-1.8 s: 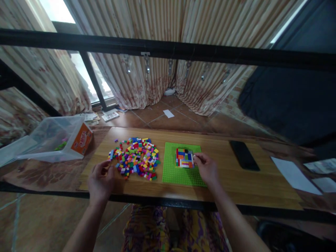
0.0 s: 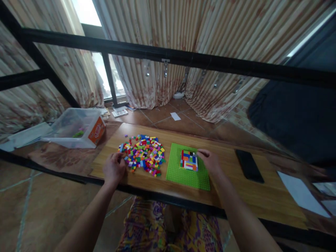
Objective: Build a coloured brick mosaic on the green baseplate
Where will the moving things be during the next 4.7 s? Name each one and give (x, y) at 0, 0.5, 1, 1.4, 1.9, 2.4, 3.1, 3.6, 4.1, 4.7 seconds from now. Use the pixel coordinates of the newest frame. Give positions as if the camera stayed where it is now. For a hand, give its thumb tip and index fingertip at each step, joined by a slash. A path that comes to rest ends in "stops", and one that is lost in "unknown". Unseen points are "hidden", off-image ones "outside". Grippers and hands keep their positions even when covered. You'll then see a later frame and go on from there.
small white brick: hidden hidden (157, 146) (160, 147) (178, 156) (198, 155) (194, 154) stops
right hand: (198, 152)/(197, 151) (166, 149)/(163, 149) (159, 147)/(159, 147) (161, 146)/(161, 147) (180, 156)/(180, 155) (199, 156)/(197, 154) (197, 155)/(196, 147) (196, 156)/(196, 147) (195, 155)/(192, 155) (195, 156)/(192, 156)

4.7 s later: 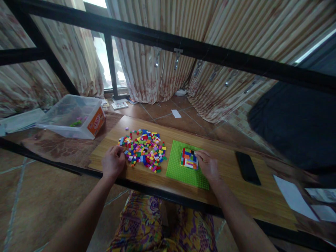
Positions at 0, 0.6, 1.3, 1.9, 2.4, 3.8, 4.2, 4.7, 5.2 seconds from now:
small orange-brown brick: hidden hidden hidden hidden hidden (131, 164) (175, 161) (194, 152) (194, 151)
right hand: (197, 155)/(192, 154) (194, 155)/(192, 154) (190, 153)/(191, 150) (198, 149)/(198, 149) (168, 155)/(165, 155) (133, 166)/(131, 169) (176, 162)/(173, 161) (194, 153)/(192, 153) (191, 153)/(193, 150)

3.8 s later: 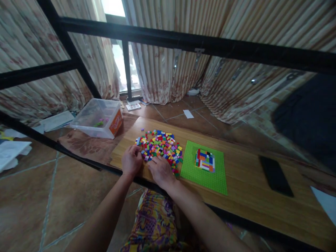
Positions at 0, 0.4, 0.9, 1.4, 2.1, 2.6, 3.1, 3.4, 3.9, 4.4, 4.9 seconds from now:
small orange-brown brick: (148, 163) (192, 163) (212, 154) stops
small pink brick: hidden hidden hidden hidden (174, 174) (172, 173) (203, 163) (212, 156) stops
right hand: (149, 165)/(148, 168) (194, 163)/(190, 163) (212, 155)/(210, 155) (208, 155)/(209, 152) (205, 167)/(204, 165) (174, 176)/(172, 174) (206, 164)/(203, 164) (215, 157)/(212, 157) (214, 156)/(212, 156) (212, 154)/(211, 154) (212, 154)/(210, 154)

